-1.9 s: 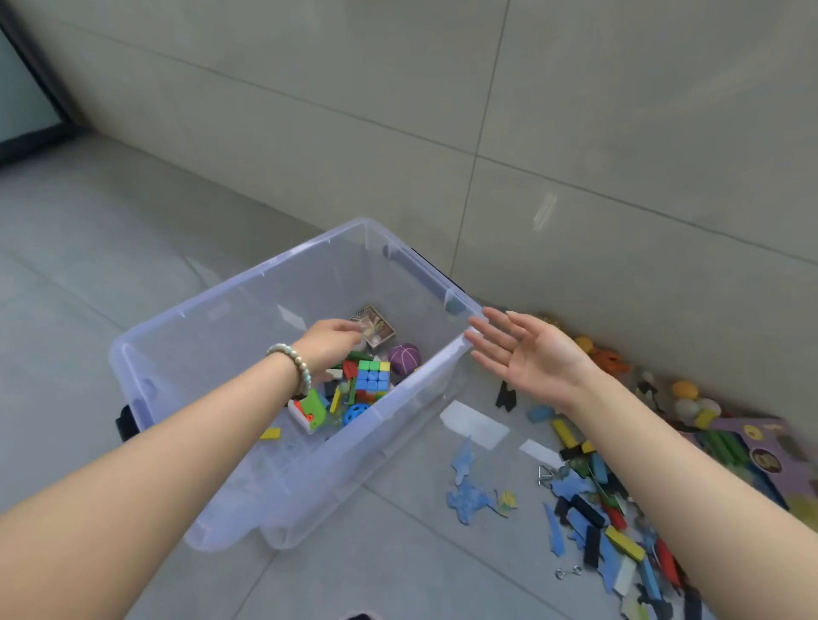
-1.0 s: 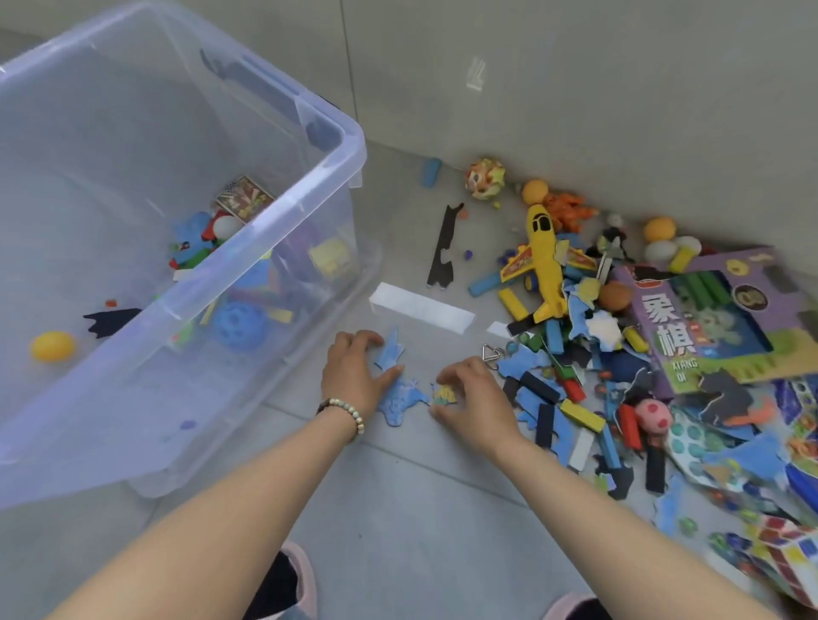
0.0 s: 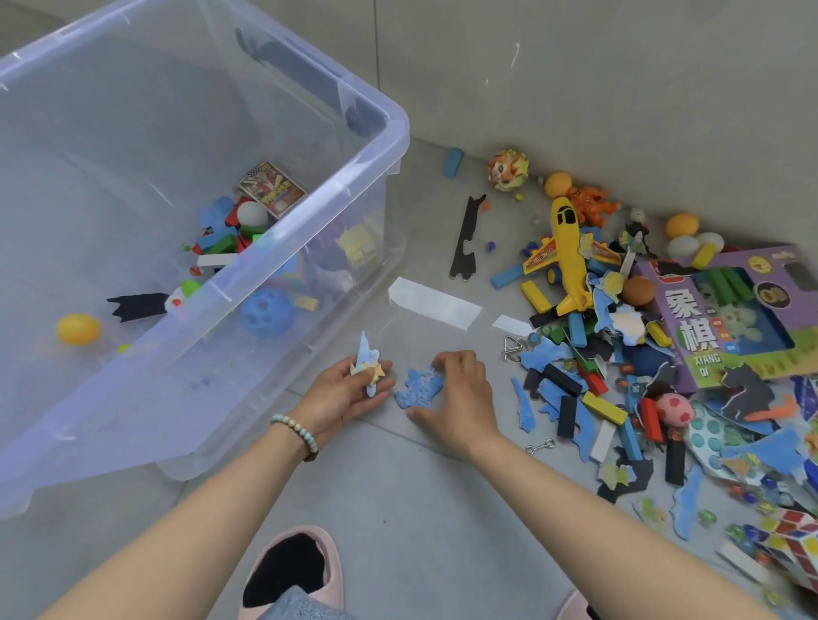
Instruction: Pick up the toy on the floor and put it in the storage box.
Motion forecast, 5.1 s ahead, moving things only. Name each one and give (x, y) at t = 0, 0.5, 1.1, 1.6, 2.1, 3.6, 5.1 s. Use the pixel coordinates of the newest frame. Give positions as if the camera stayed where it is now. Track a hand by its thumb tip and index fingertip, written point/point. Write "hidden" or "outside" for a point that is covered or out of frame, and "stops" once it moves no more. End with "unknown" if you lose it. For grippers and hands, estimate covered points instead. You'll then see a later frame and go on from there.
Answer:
small blue puzzle piece: (364, 350) (424, 339) (450, 337) (490, 220) hidden hidden hidden
large blue puzzle piece: (419, 389) (445, 371) (471, 357) (500, 273) (190, 261) hidden hidden
bunch of blue and yellow puzzle pieces: (607, 304) (607, 304) (607, 304) hidden hidden (610, 297) (563, 281)
left hand: (375, 369)/(383, 358) (433, 351)/(446, 357) (461, 351)/(464, 347) (491, 259)/(498, 248) (180, 254)/(187, 263) (582, 284)/(582, 291) (567, 266)/(582, 275)
right hand: (406, 407)/(432, 366) (480, 353)/(479, 346) (532, 337)/(531, 325) (538, 251)/(535, 243) (201, 238)/(210, 237) (625, 296)/(643, 305) (624, 296)/(633, 277)

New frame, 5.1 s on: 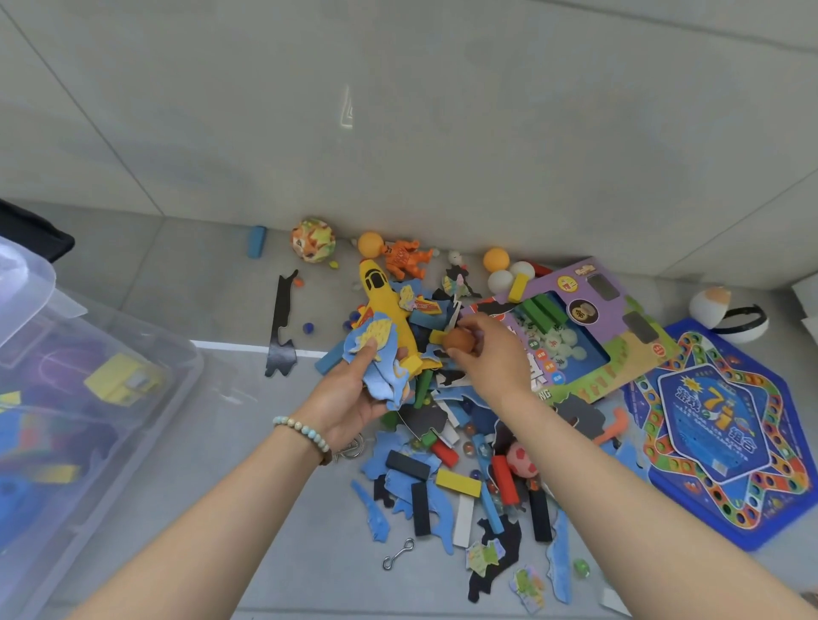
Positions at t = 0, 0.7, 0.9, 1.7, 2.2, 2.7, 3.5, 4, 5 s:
bunch of blue and yellow puzzle pieces: (378, 357) (345, 347) (339, 335) (295, 344) outside outside hidden hidden hidden
round orange toy: (459, 341) (367, 347) (354, 332) (314, 344) outside outside outside stops
yellow and white toy airplane: (387, 313) (387, 313) (388, 316) (408, 314) outside outside outside stops
handful of puzzle pieces and blocks: hidden hidden hidden hidden hidden hidden hidden (443, 408) (430, 391)
left hand: (377, 340)/(400, 343) (341, 324)/(370, 326) (334, 312)/(361, 313) (291, 319)/(320, 320) outside outside outside (264, 347)/(275, 341) (363, 381)/(363, 378)
right hand: (451, 350)/(457, 327) (412, 323)/(415, 306) (385, 317)/(402, 277) (385, 310)/(409, 292) unknown

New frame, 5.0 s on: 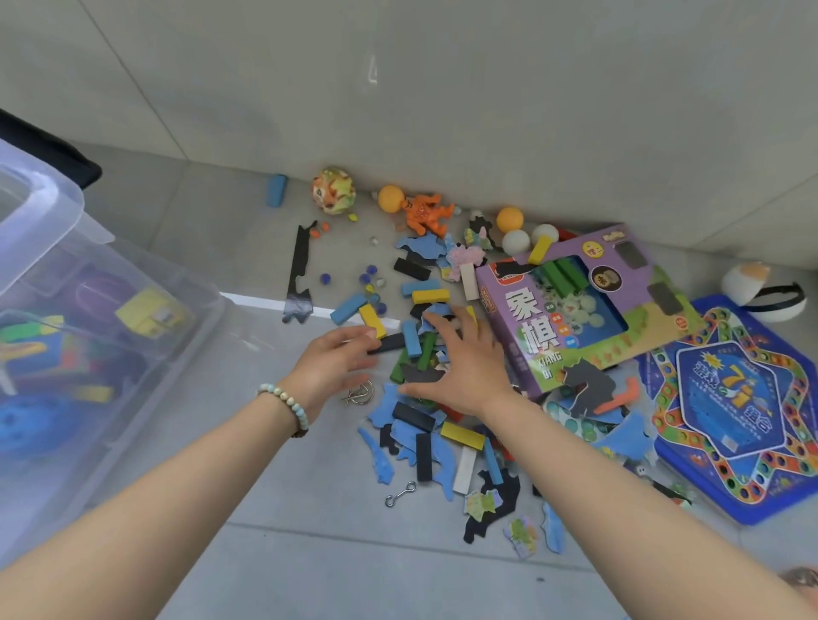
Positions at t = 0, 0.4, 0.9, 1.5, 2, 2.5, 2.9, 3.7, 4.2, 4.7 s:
handful of puzzle pieces and blocks: (441, 345) (428, 345) (438, 345) (178, 171) outside hidden hidden hidden hidden hidden
curved blue puzzle piece: hidden hidden hidden hidden hidden hidden (398, 313) (387, 328) (354, 342) (349, 339)
yellow block: (431, 297) (431, 297) (431, 297) (431, 297) (431, 297) (431, 297) (431, 297) (431, 297) (415, 315) (371, 324)
blue block: (412, 337) (412, 337) (412, 337) (412, 337) (412, 337) (412, 337) (412, 337) (412, 337) (412, 337) (395, 332)
left hand: (375, 331)/(376, 329) (364, 345)/(364, 339) (360, 346)/(363, 340) (208, 239)/(228, 234) outside outside (369, 347)/(348, 302) (386, 332)/(376, 319) (353, 320)/(351, 319) (327, 299)/(361, 314)
right hand: (402, 382)/(425, 308) (414, 368)/(416, 311) (427, 354)/(424, 331) (220, 166)/(217, 120) outside outside/(121, 101) (432, 353)/(437, 321) (402, 318)/(393, 316) (414, 318)/(412, 303) (368, 332)/(374, 320)

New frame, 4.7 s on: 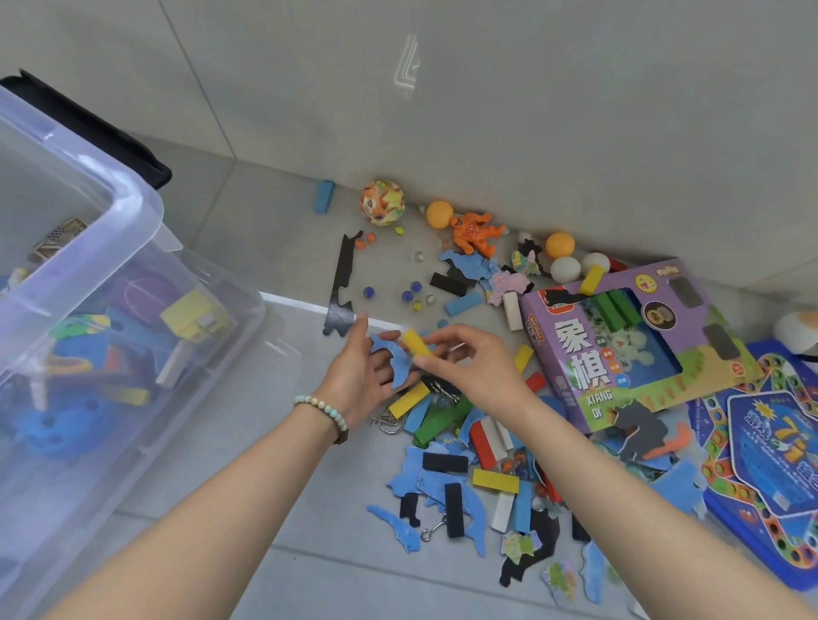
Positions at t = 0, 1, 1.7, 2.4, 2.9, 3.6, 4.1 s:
curved blue puzzle piece: (392, 359) (364, 352) (352, 384) (328, 392) (317, 393) hidden hidden
yellow block: (417, 346) (364, 368) (353, 398) hidden hidden hidden hidden
blue block: (422, 348) (401, 340) (331, 398) (301, 386) (289, 387) (315, 388) (316, 414)
yellow block: (409, 400) (409, 400) (406, 375) (332, 401) (323, 403) (345, 410) (335, 410)
metal wire puzzle: (442, 390) (442, 390) (447, 378) (452, 364) (462, 372) (475, 381) (466, 392)
black block: (403, 376) (403, 376) (403, 376) (403, 376) (383, 385) (361, 393) (346, 396)
black block: (443, 386) (443, 386) (443, 386) (443, 386) (443, 383) (442, 380) (449, 348)
left hand: (373, 316)/(405, 334) (343, 318)/(379, 334) (344, 344)/(371, 361) (332, 364)/(347, 370) (322, 363)/(339, 369) (358, 376)/(366, 372) (350, 367)/(366, 371)
right hand: (416, 355)/(422, 343) (397, 333)/(417, 325) (399, 388)/(410, 374) (442, 353)/(448, 358) (376, 386)/(386, 376) (440, 388)/(445, 370) (447, 355)/(433, 363)

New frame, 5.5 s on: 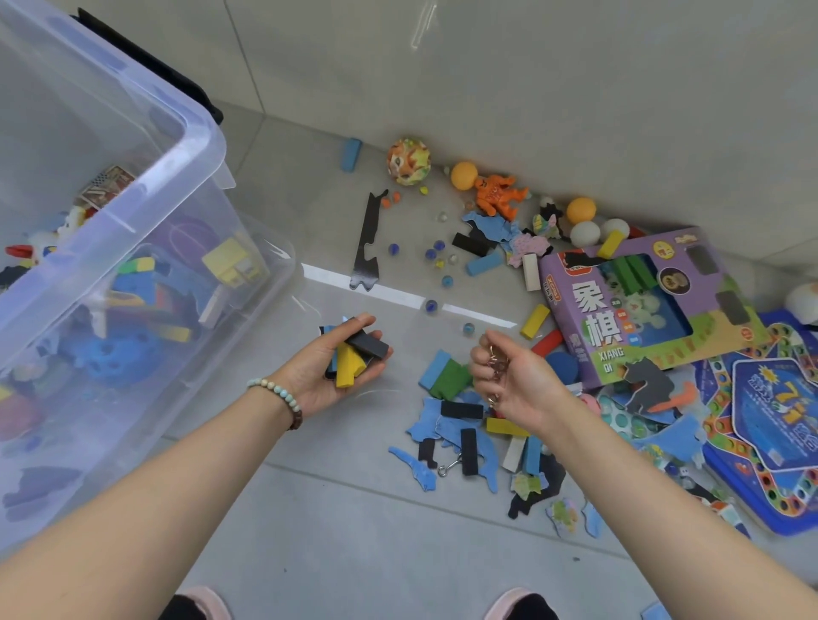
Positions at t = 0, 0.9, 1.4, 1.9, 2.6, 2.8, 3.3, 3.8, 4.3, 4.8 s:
yellow block: (345, 366) (350, 373) (342, 371) (332, 371) outside outside hidden hidden hidden hidden
black block: (368, 344) (374, 352) (365, 350) (355, 348) outside outside hidden hidden hidden hidden
metal ring puzzle: (493, 384) (480, 355) (474, 341) (380, 295) (3, 110) (7, 154) (13, 223) hidden hidden hidden
pair of green blocks: (451, 380) (438, 366) (438, 342) (419, 343) outside outside (7, 178) (37, 160) hidden hidden
green block: hidden hidden hidden hidden (470, 350) (470, 350) (470, 350) (470, 350) (479, 338) (467, 333)
left hand: (369, 319)/(379, 324) (376, 329)/(386, 332) (366, 326)/(377, 331) (359, 323)/(367, 330) outside outside outside (410, 265)/(410, 254) (493, 342)/(471, 331) (476, 319)/(462, 317)
right hand: (483, 331)/(484, 341) (431, 374)/(443, 353) (432, 351)/(446, 335) (414, 351)/(424, 332) outside outside/(28, 187) outside (519, 300)/(510, 281) (548, 361)/(549, 343) (509, 391)/(518, 363)

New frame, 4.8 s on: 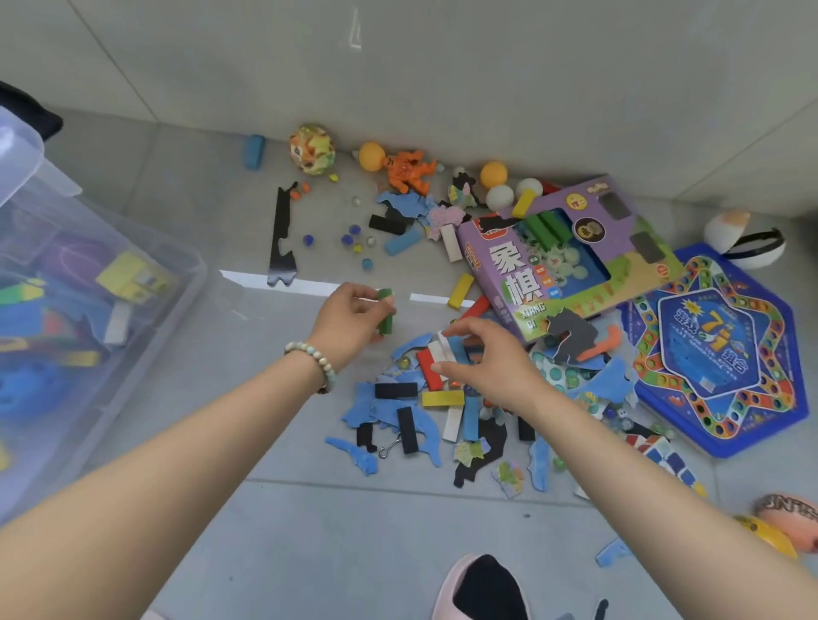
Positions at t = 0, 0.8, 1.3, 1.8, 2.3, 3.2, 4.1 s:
green block: (385, 311) (335, 361) (346, 373) (338, 378) (340, 369) (300, 407) hidden
bunch of red and white blocks: (435, 364) (424, 354) (430, 355) (433, 342) (322, 368) (287, 407) outside
bunch of blue puzzle pieces and black blocks: (397, 410) (397, 410) (397, 410) (397, 410) (397, 410) (382, 418) (201, 239)
left hand: (392, 295)/(380, 296) (328, 341)/(345, 335) (346, 343)/(365, 340) (332, 354)/(354, 352) (318, 325)/(351, 335) (287, 359)/(312, 374) outside
right hand: (433, 361)/(441, 333) (412, 356)/(421, 319) (417, 364)/(426, 331) (420, 352)/(426, 323) (364, 328)/(366, 315) (368, 430)/(380, 386) (140, 184)/(169, 181)

